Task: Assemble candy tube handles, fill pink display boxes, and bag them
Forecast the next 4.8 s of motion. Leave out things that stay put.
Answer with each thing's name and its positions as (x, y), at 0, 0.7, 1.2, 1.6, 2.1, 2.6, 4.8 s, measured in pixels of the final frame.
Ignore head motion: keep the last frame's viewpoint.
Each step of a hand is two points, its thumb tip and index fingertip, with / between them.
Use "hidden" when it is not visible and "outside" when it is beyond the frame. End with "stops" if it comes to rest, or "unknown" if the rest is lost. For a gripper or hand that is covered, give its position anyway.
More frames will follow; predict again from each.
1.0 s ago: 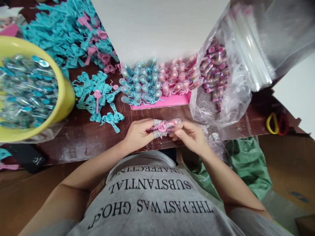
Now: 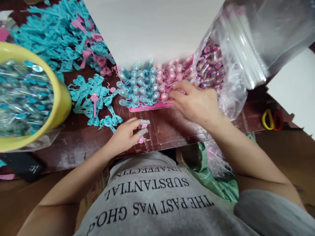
bunch of pink plastic handles: (143, 132) (161, 122) (174, 128) (169, 128) (169, 125) (166, 123) hidden
pink candy tube: hidden (200, 108) (186, 124) (181, 125) (175, 125) (173, 119) (200, 89)
left hand: (145, 130)/(146, 129) (154, 130)/(154, 123) (172, 131)/(170, 121) (170, 131)/(171, 132) (162, 125)/(169, 124) (172, 129)/(169, 123) (160, 127)/(157, 116)
right hand: (167, 100)/(167, 99) (200, 110)/(198, 106) (183, 129)/(182, 121) (179, 130)/(177, 123) (174, 123)/(177, 132) (194, 87)/(193, 83) (195, 96)/(198, 94)

